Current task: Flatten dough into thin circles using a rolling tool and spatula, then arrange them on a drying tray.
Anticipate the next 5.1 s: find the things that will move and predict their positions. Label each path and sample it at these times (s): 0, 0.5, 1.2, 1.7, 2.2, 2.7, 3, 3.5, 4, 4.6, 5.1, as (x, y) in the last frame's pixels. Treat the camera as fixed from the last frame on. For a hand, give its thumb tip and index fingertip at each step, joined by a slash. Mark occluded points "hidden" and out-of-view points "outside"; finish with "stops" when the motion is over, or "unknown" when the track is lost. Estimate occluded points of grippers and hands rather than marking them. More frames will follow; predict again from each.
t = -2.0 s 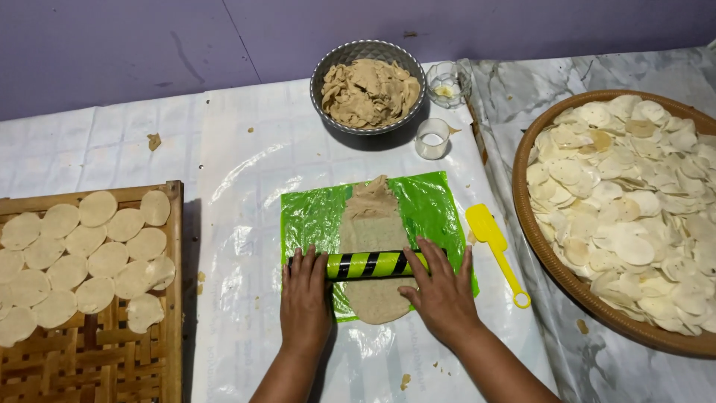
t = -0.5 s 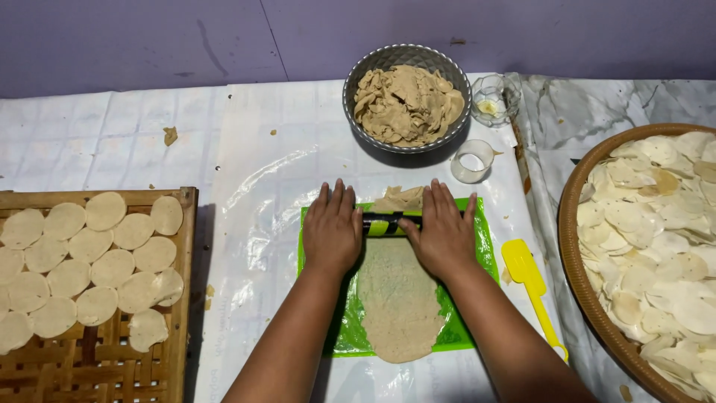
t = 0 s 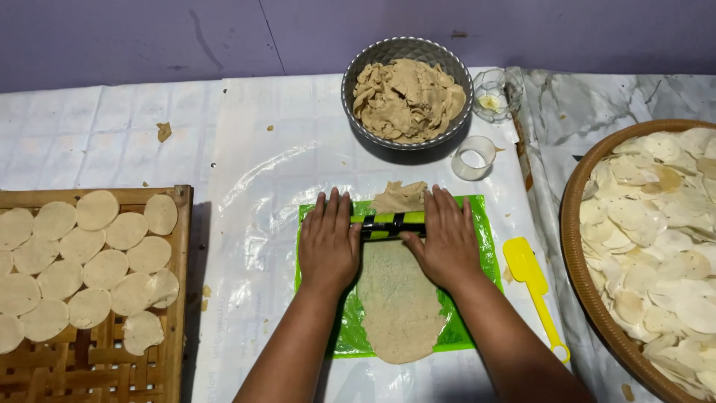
green and black striped rolling pin: (389, 226) (388, 232) (378, 192) (389, 249) (389, 230) (389, 267) (390, 290) (384, 291) (389, 252) (395, 245) (389, 201)
flattened dough sheet: (399, 275) (398, 275) (396, 266) (396, 275) (398, 273) (397, 285) (398, 265) (396, 311) (396, 297) (397, 289) (394, 284)
clear round cutter cup: (474, 158) (474, 158) (481, 138) (479, 148) (479, 148) (479, 148) (479, 148) (479, 148) (479, 148) (479, 148) (470, 132)
left hand: (360, 224)/(347, 196) (353, 243)/(348, 208) (354, 167)/(336, 154) (359, 266)/(353, 230) (361, 199)/(340, 169) (360, 284)/(354, 255) (357, 310)/(355, 279) (350, 307)/(348, 277) (366, 255)/(361, 227) (356, 262)/(348, 227) (360, 169)/(345, 155)
right hand: (400, 231)/(427, 193) (411, 249)/(427, 208) (395, 177)/(420, 156) (427, 265)/(430, 233) (414, 198)/(433, 171) (429, 214)/(436, 200) (398, 188)/(410, 176) (426, 274)/(434, 266) (426, 231)/(432, 210) (420, 258)/(437, 223) (410, 167)/(423, 156)

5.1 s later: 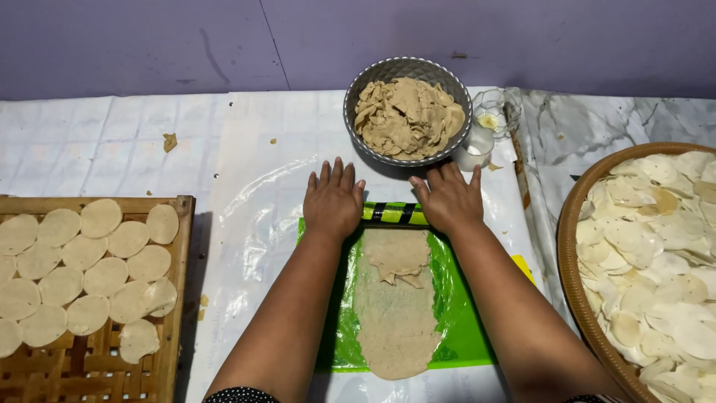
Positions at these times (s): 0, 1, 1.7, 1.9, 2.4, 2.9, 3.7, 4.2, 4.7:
green and black striped rolling pin: (393, 214) (402, 214) (396, 251) (394, 250) (396, 294) (391, 289) (388, 318) (393, 317) (392, 357)
flattened dough sheet: (396, 297) (397, 294) (399, 299) (399, 297) (399, 314) (397, 310) (394, 298) (400, 297) (395, 310)
left hand: (365, 182)/(351, 167) (379, 216)/(358, 199) (371, 227)/(357, 218) (371, 206)/(351, 180) (361, 289)/(355, 255) (357, 285)/(354, 252) (343, 304)/(341, 265) (358, 264)/(340, 231) (345, 328)/(343, 288)
right hand: (415, 181)/(428, 170) (433, 230)/(437, 204) (419, 214)/(425, 196) (418, 213)/(422, 195) (416, 298)/(441, 258) (411, 294)/(435, 255) (423, 303)/(439, 266) (423, 254)/(436, 228) (425, 316)/(433, 284)

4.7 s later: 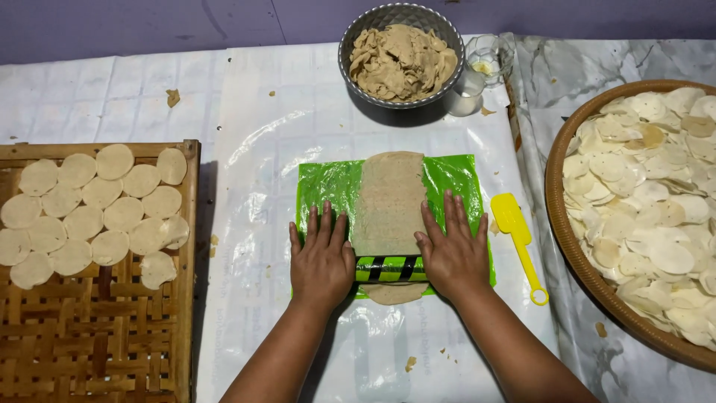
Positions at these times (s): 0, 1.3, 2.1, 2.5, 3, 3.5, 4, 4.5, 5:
green and black striped rolling pin: (389, 269) (400, 252) (397, 261) (394, 243) (389, 191) (387, 183) (383, 166) (386, 154) (386, 191)
flattened dough sheet: (390, 228) (397, 237) (397, 240) (397, 241) (392, 242) stops
left hand: (347, 245)/(344, 214) (366, 221)/(355, 198) (373, 253)/(358, 221) (367, 260)/(348, 227) (364, 160)/(350, 141) (354, 175)/(344, 151) (356, 181)/(344, 152) (356, 168)/(351, 141) (360, 181)/(351, 162)
right hand: (418, 230)/(425, 207) (420, 215)/(433, 189) (417, 245)/(429, 211) (423, 257)/(445, 225) (408, 151)/(423, 132) (403, 177)/(427, 153) (410, 180)/(424, 159) (420, 168)/(420, 133) (406, 186)/(426, 163)

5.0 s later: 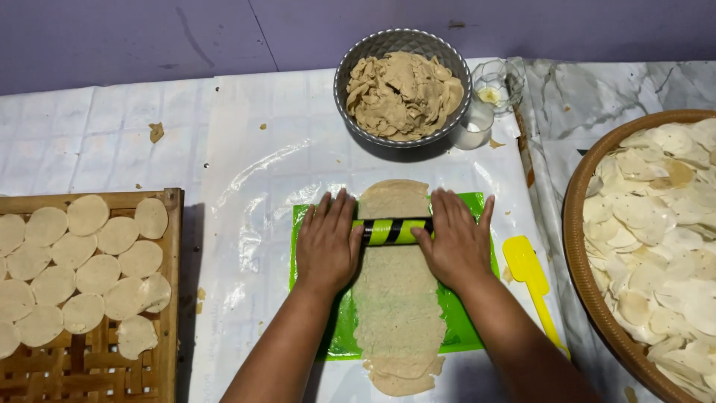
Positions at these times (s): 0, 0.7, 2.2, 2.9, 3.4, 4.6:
green and black striped rolling pin: (392, 232) (391, 193) (389, 186) (281, 197) (274, 239) (274, 238)
yellow plastic spatula: (536, 294) (536, 294) (536, 294) (549, 285) (422, 381) outside
left hand: (363, 223)/(353, 199) (351, 135)/(335, 118) (368, 206)/(357, 175) (276, 252)/(256, 244) (284, 329)/(255, 297) (276, 328)/(252, 297)
right hand: (413, 225)/(434, 197) (430, 206)/(429, 176) (410, 177)/(425, 156) (561, 319)/(559, 290) (436, 383)/(436, 382) outside

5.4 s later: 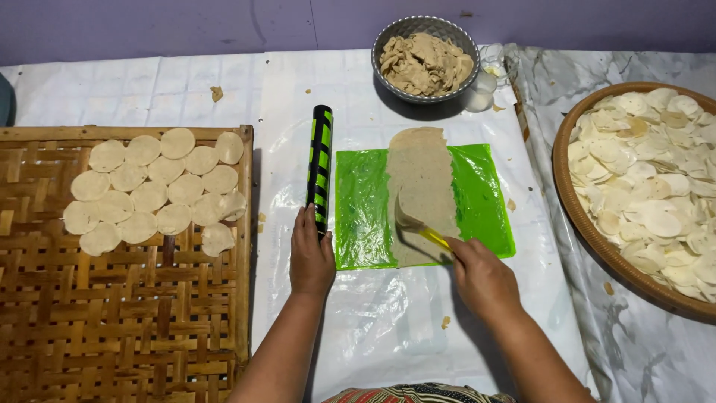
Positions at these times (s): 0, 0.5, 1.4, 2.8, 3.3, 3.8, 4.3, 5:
yellow plastic spatula: (439, 240) (414, 251) (454, 251) (423, 125) (481, 126) (498, 197) stops
trimmed dough strip: (405, 216) (379, 228) (381, 249) (382, 230) stops
trimmed dough strip: hidden hidden hidden (413, 126) (413, 126) (413, 126) (410, 125) (382, 195)
left hand: (326, 236)/(310, 207) (327, 236)/(313, 206) (370, 235)/(368, 217) (346, 240)/(346, 223) (346, 240)/(346, 224) (344, 240)/(345, 223) (344, 240)/(343, 223) (344, 241)/(341, 219)
right hand: (456, 262)/(449, 241) (437, 281)/(430, 259) (463, 276)/(457, 253) (415, 140)/(418, 137) (481, 136)/(478, 137) (458, 141)/(454, 136) (429, 125)/(430, 115) (386, 184)/(381, 153)

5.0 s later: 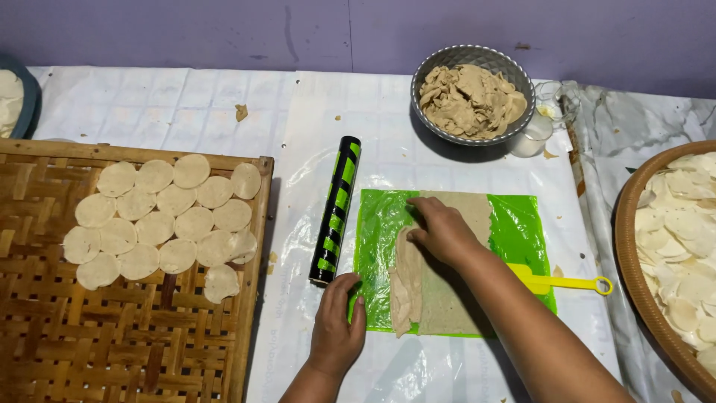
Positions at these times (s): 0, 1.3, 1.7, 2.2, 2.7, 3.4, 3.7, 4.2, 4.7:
green and black striped rolling pin: (336, 210) (394, 264) (393, 223) (389, 217) (392, 190) (400, 287) (401, 262) (400, 281) (396, 303)
flattened dough sheet: (450, 274) (450, 274) (441, 257) (434, 261) (440, 258) (439, 250) (432, 243) (425, 262) (433, 260)
trimmed dough strip: (403, 305) (403, 305) (403, 305) (403, 305) (403, 305) (403, 305) (403, 305) (403, 316) (402, 339)
trimmed dough strip: (407, 249) (407, 238) (409, 203) hidden hidden hidden hidden hidden hidden
left hand: (360, 303)/(358, 278) (370, 258)/(361, 228) (379, 175)/(368, 155) (379, 202)/(369, 181) (377, 142)/(361, 130) (374, 253)/(363, 224) (378, 202)/(359, 178) (376, 218)/(352, 191) (373, 276)/(360, 240)
right hand: (413, 236)/(410, 200) (417, 267)/(443, 234) (419, 188)/(431, 171) (413, 210)/(436, 191) (416, 200)/(432, 182) (434, 283)/(447, 267) (436, 217)/(448, 206) (431, 230)/(447, 208) (428, 279)/(437, 250)

